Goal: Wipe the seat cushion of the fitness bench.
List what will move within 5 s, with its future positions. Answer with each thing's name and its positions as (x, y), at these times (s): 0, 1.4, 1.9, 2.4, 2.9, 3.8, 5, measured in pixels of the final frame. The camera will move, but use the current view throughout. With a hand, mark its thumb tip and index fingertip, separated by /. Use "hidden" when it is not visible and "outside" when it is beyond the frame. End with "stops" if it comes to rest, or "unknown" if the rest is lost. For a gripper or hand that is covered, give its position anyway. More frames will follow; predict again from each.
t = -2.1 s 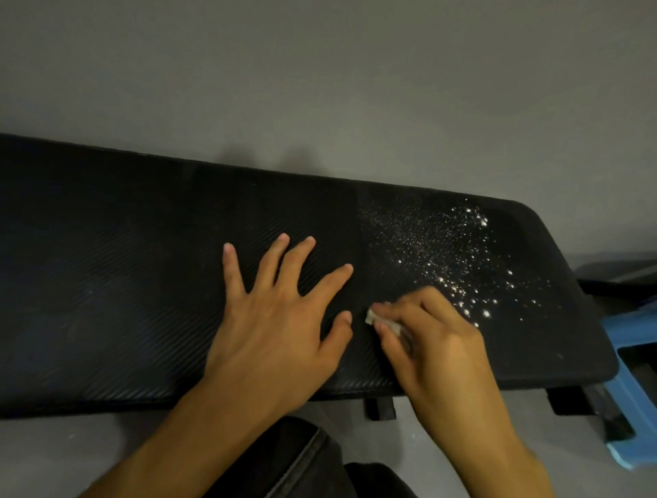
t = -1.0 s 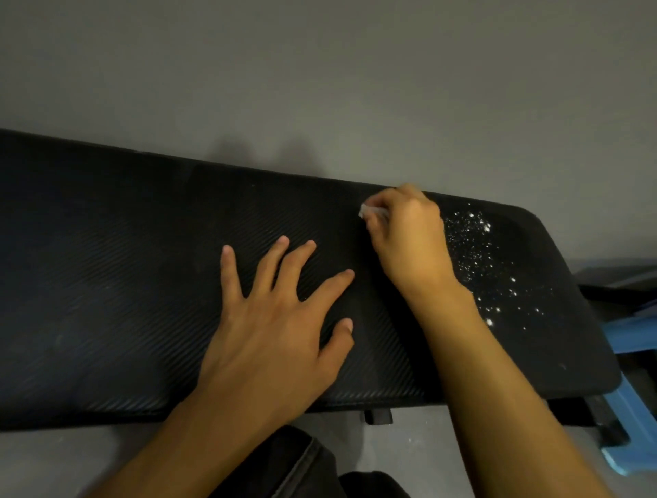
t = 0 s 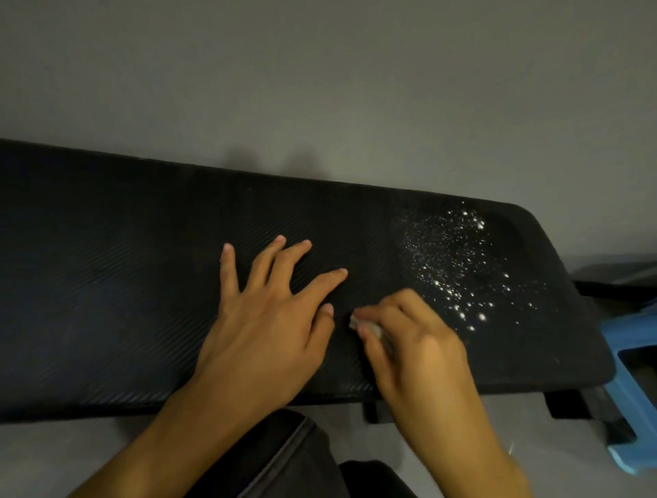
small grey-beige rag: (369, 328) (429, 324) (421, 293) (404, 250) (402, 230) (397, 191) (448, 351)
left hand: (329, 304)/(339, 268) (397, 304)/(397, 265) (401, 304)/(392, 259) (399, 305)/(377, 257) (394, 308)/(374, 261) (392, 308)/(373, 262) (413, 329)/(413, 291)
right hand: (362, 323)/(352, 316) (419, 323)/(412, 311) (414, 289)/(406, 282) (403, 243)/(394, 239) (398, 223)/(391, 219) (395, 187)/(391, 188) (442, 348)/(433, 339)

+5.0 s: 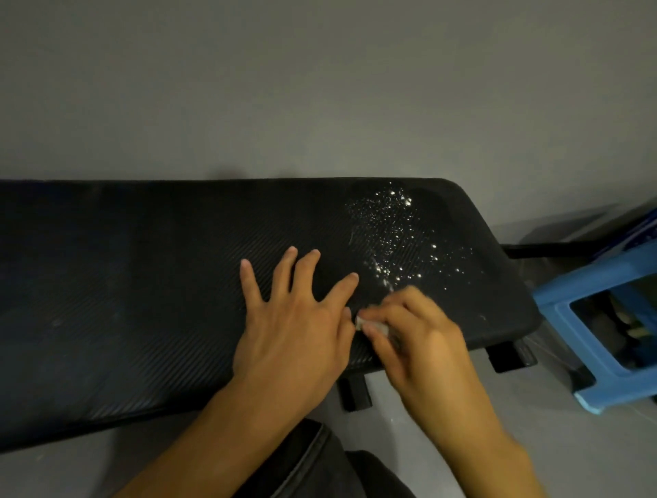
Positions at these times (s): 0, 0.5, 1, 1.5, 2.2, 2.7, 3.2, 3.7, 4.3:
small grey-beige rag: (374, 327) (389, 321) (377, 293) (369, 267) (363, 244) (357, 227) (357, 234) (352, 202) (426, 342)
left hand: (342, 311)/(344, 275) (344, 310)/(346, 275) (347, 310)/(348, 274) (348, 311)/(342, 271) (347, 309)/(330, 265) (345, 310)/(328, 266) (345, 310)/(330, 267) (338, 303)/(330, 265) (382, 326)/(382, 293)
right hand: (367, 325)/(359, 318) (382, 322)/(375, 315) (375, 291)/(370, 287) (368, 264)/(363, 261) (358, 241)/(354, 236) (352, 223)/(348, 219) (356, 232)/(350, 226) (349, 198)/(347, 197) (418, 342)/(409, 333)

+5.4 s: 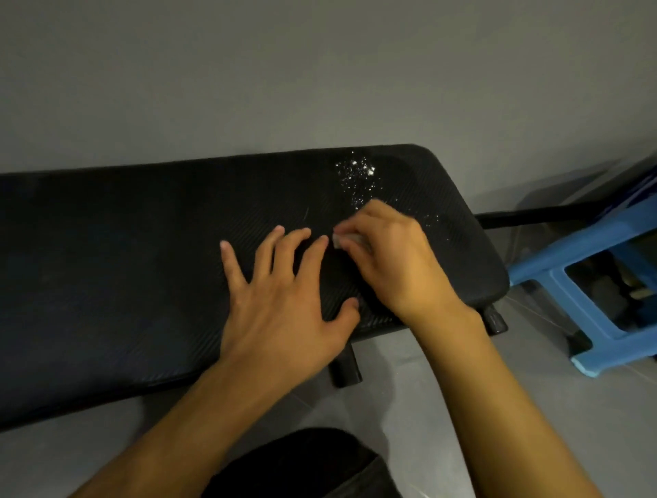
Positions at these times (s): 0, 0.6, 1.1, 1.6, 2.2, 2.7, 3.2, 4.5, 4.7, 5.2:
small grey-beige rag: (349, 241) (347, 218) (348, 206) (342, 192) (334, 176) (328, 155) (364, 301) (406, 222) (411, 264) (400, 233)
left hand: (356, 303)/(324, 240) (333, 264)/(325, 221) (331, 243)/(323, 212) (332, 245)/(321, 212) (331, 243)/(318, 216) (325, 246)/(316, 219) (316, 241)/(314, 217) (367, 251)/(357, 221) stops
right hand: (342, 238)/(336, 234) (346, 214)/(336, 212) (346, 203)/(335, 199) (339, 191)/(332, 185) (332, 174)/(324, 171) (326, 151)/(320, 151) (359, 297)/(348, 296) (405, 222)/(398, 217) (409, 263)/(398, 261) (394, 233)/(386, 230)

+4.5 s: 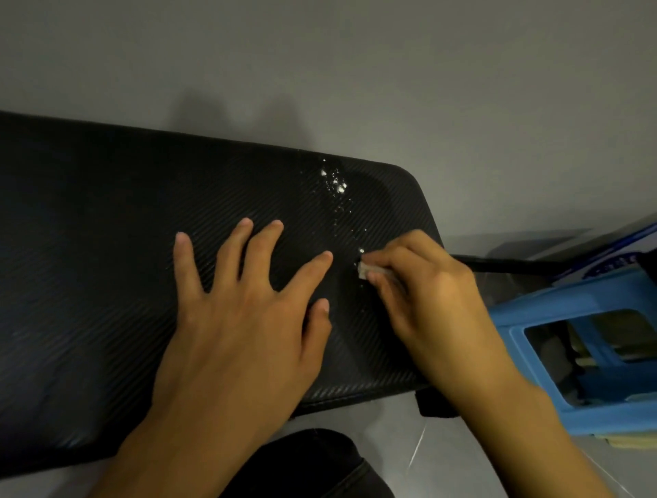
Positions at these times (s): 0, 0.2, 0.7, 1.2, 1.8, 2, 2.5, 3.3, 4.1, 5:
small grey-beige rag: (375, 273) (370, 340) (363, 290) (349, 250) (344, 167) (333, 198) (327, 192) (313, 163) (339, 309) (413, 287)
left hand: (317, 305)/(314, 259) (315, 304)/(312, 260) (317, 307)/(313, 263) (315, 310)/(311, 265) (316, 310)/(304, 264) (316, 312)/(304, 265) (318, 315)/(303, 265) (317, 316)/(303, 265) (297, 302)/(295, 258) (307, 304)/(299, 265)
right hand: (373, 274)/(366, 265) (367, 338)/(353, 330) (357, 289)/(347, 282) (343, 248)/(335, 243) (340, 164)/(334, 163) (331, 195)/(325, 190) (322, 188)/(315, 186) (308, 160)/(301, 160) (342, 307)/(327, 303) (412, 288)/(404, 280)

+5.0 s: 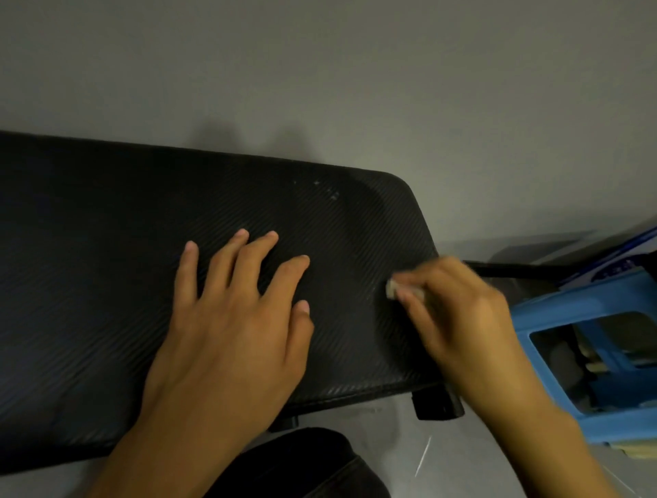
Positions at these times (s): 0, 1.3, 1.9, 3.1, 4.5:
small grey-beige rag: (403, 291) (327, 189) (334, 200) (333, 379) (437, 332)
left hand: (297, 308)/(292, 270) (299, 306)/(300, 266) (295, 309)/(296, 271) (267, 312)/(290, 269) (321, 305)/(329, 279)
right hand: (402, 291)/(395, 284) (329, 183)/(323, 188) (323, 193)/(318, 194) (316, 368)/(304, 364) (426, 330)/(418, 311)

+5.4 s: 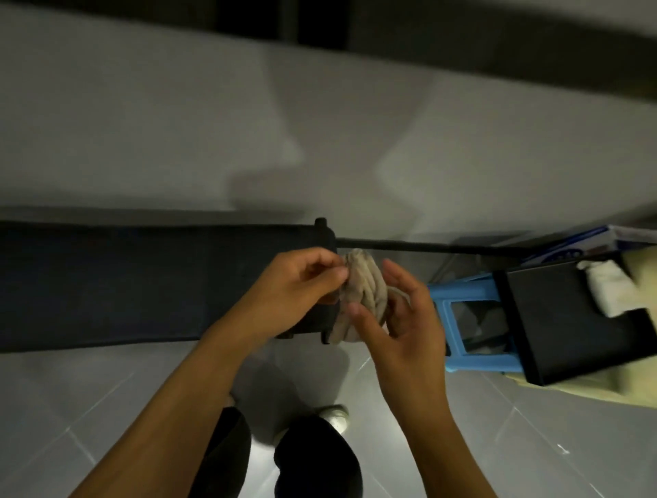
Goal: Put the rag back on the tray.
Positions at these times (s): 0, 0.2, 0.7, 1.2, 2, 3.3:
small grey-beige rag: (360, 294) (442, 295) outside outside outside (544, 292)
left hand: (341, 271)/(351, 272) (425, 252)/(427, 264) outside unknown
right hand: (352, 309)/(384, 262) (445, 322)/(478, 252) unknown

